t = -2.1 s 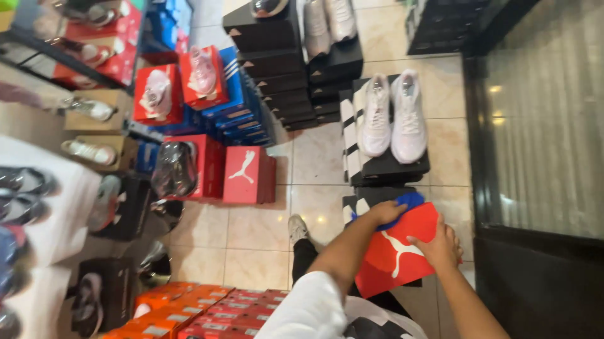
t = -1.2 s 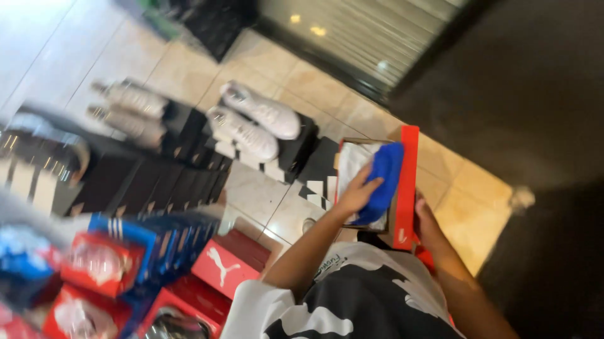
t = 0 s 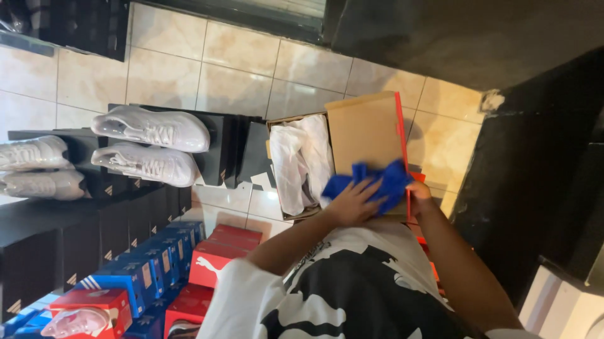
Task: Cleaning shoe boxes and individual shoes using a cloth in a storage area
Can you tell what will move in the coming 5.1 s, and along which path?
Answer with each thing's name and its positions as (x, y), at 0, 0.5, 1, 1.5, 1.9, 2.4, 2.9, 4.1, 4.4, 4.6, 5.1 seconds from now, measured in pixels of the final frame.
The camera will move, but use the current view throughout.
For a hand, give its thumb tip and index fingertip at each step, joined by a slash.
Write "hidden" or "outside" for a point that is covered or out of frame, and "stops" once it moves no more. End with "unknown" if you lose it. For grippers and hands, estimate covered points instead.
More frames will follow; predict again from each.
blue cleaning cloth: (371, 186) (382, 174) (358, 171) (259, 239) (280, 220) (335, 202) (375, 206) (365, 213) (365, 212) (361, 205) (371, 195)
red Puma shoe box: (335, 160) (341, 159) (324, 171) (294, 169) (298, 163) (417, 206) (439, 186) (402, 192) (402, 192) (403, 191) (399, 194)
left hand: (375, 202)/(387, 192) (388, 191)/(393, 177) (347, 194)/(351, 177) (259, 221)/(249, 211) (281, 191)/(280, 184) (341, 181)/(335, 161) (396, 191)/(393, 182) (370, 203)/(368, 195) (371, 203)/(366, 191) (368, 197)/(362, 187) (369, 195)/(374, 190)
right hand: (408, 187)/(398, 184) (404, 183)/(407, 183) (374, 204)/(375, 204) (307, 182)/(332, 158) (299, 191)/(324, 174) (449, 225)/(439, 199) (480, 170)/(483, 164) (424, 202)/(429, 199) (423, 203)/(431, 201) (420, 202)/(434, 199) (374, 193)/(363, 182)

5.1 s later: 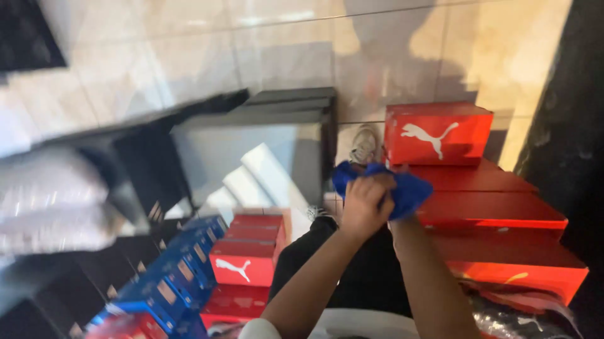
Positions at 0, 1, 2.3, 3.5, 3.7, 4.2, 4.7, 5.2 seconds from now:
blue cleaning cloth: (392, 188) (236, 284) (260, 338) (180, 181) (199, 185) (166, 191) (218, 147) (219, 210)
red Puma shoe box: (242, 266) (242, 266) (226, 296) (222, 215) (231, 209) (214, 220) (240, 207) (228, 205)
left hand: (387, 195)/(393, 186) (262, 288)/(283, 281) (220, 333)/(215, 313) (178, 253)/(175, 238) (190, 246)/(182, 235) (181, 248)/(180, 234) (183, 246)/(178, 235) (173, 258)/(172, 240)
right hand: (397, 181)/(380, 163) (230, 291)/(232, 278) (216, 326)/(228, 278) (203, 214)/(172, 193) (183, 196)/(197, 175) (143, 208)/(177, 182) (196, 159)/(213, 141) (241, 239)/(196, 224)

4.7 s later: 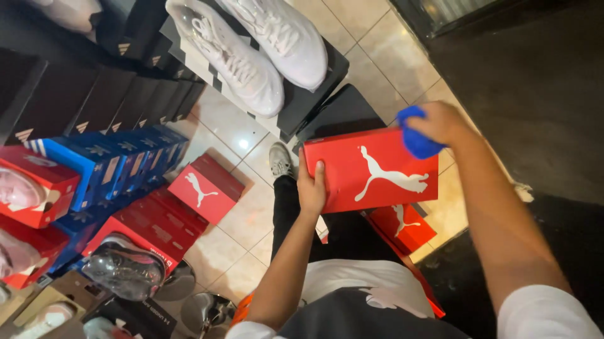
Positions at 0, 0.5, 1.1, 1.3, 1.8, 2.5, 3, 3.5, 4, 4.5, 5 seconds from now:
blue cleaning cloth: (418, 133) (385, 165) (429, 144) (434, 134) (442, 152) (443, 165) (438, 194) (418, 167) (374, 241) (349, 217) (343, 248)
red Puma shoe box: (371, 170) (372, 164) (373, 162) (376, 159) (372, 173) (376, 182) (367, 184) (377, 172) (366, 162) (373, 151) (377, 158)
left hand: (318, 159)/(299, 145) (312, 162)/(300, 146) (319, 163)/(302, 147) (311, 160)/(303, 146) (299, 169)/(311, 164) (374, 184)/(378, 164) (387, 177)/(391, 156) (375, 166)/(372, 137) (363, 153)/(355, 128) (357, 153)/(349, 127) (356, 152)/(352, 126)
right hand: (399, 125)/(407, 123) (366, 190)/(361, 158) (401, 152)/(427, 118) (428, 124)/(436, 109) (408, 128)/(408, 123) (429, 149)/(422, 151) (432, 180)/(426, 175) (428, 144)/(436, 142) (393, 233)/(393, 228) (371, 213)/(380, 217) (344, 237)/(354, 230)

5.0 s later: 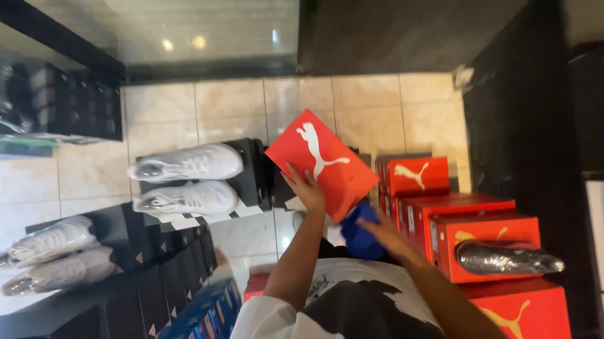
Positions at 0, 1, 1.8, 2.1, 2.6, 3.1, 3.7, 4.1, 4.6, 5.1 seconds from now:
blue cleaning cloth: (361, 232) (290, 210) (358, 127) (372, 151) (379, 156) (370, 171) (326, 194) (275, 227) (295, 224) (299, 191)
red Puma shoe box: (321, 163) (324, 175) (359, 167) (352, 174) (357, 170) (353, 170) (347, 175) (319, 170) (321, 170) (379, 169)
left hand: (307, 172)/(287, 163) (293, 203)/(296, 186) (391, 136)/(386, 113) (391, 175)/(393, 157) (387, 182)/(395, 166) (390, 201)/(392, 186) (333, 212)/(334, 198) (286, 203)/(281, 203) (306, 199)/(298, 186) (301, 174)/(315, 171)
right hand: (350, 224)/(357, 215) (346, 209)/(357, 184) (414, 195)/(405, 168) (416, 203)/(406, 175) (424, 197)/(411, 171) (422, 200)/(409, 173) (391, 214)/(398, 176) (308, 214)/(308, 191) (335, 195)/(344, 174) (417, 183)/(409, 164)

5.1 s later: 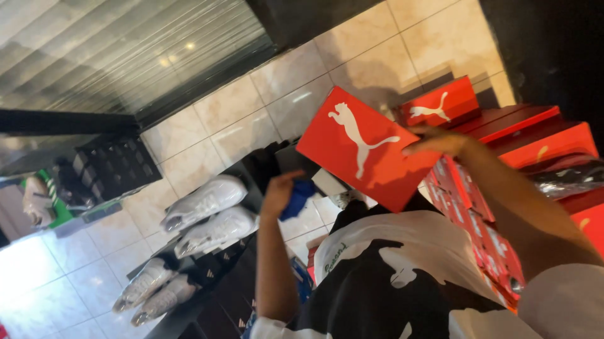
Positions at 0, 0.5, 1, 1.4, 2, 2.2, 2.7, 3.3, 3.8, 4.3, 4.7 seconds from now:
blue cleaning cloth: (297, 197) (378, 131) (414, 124) (414, 147) (419, 144) (420, 143) (450, 124) (346, 250) (357, 270) (354, 256) (369, 254)
red Puma shoe box: (366, 148) (461, 79) (456, 72) (450, 102) (454, 103) (453, 104) (462, 94) stops
left hand: (293, 180)/(305, 172) (403, 106)/(391, 94) (424, 105)/(415, 101) (428, 134)/(421, 124) (430, 129)/(425, 123) (432, 129)/(424, 120) (452, 131)/(451, 126) (330, 272)/(328, 272) (331, 277)/(317, 283) (324, 279)/(311, 283) (322, 307)/(305, 309)
right hand: (404, 155)/(396, 131) (506, 61)/(481, 45) (491, 52)/(490, 51) (486, 91)/(488, 90) (490, 91)/(491, 87) (490, 92)/(492, 87) (455, 90)/(451, 97) (351, 235)/(349, 233) (349, 268)/(354, 276) (344, 243)/(351, 251) (281, 239)/(288, 247)

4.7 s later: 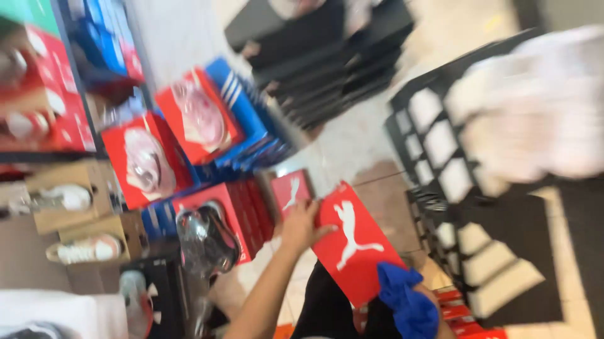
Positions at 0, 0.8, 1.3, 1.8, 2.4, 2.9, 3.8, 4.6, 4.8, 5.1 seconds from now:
blue cleaning cloth: (407, 300) outside (563, 233) (574, 254) (585, 260) outside outside (551, 317) (595, 301) (541, 329)
red Puma shoe box: (354, 243) (522, 278) (539, 295) (534, 290) (532, 290) (539, 286) (526, 275) (530, 276) (526, 270) (537, 277)
left hand: (330, 228)/(320, 200) (519, 252)/(500, 228) (509, 225)/(498, 228) (539, 234)/(521, 214) (544, 231)/(523, 214) (547, 231)/(530, 217) (530, 230)/(513, 217) (558, 267)/(553, 246) (557, 264)/(551, 243) (569, 265)/(557, 244)
right hand: (420, 183)/(396, 186) outside/(584, 336) (531, 257)/(568, 239) (579, 236)/(566, 246) (588, 259)/(597, 255) (597, 288)/outside outside (549, 313)/(546, 312) (597, 302)/(587, 301) (544, 330)/(545, 327)

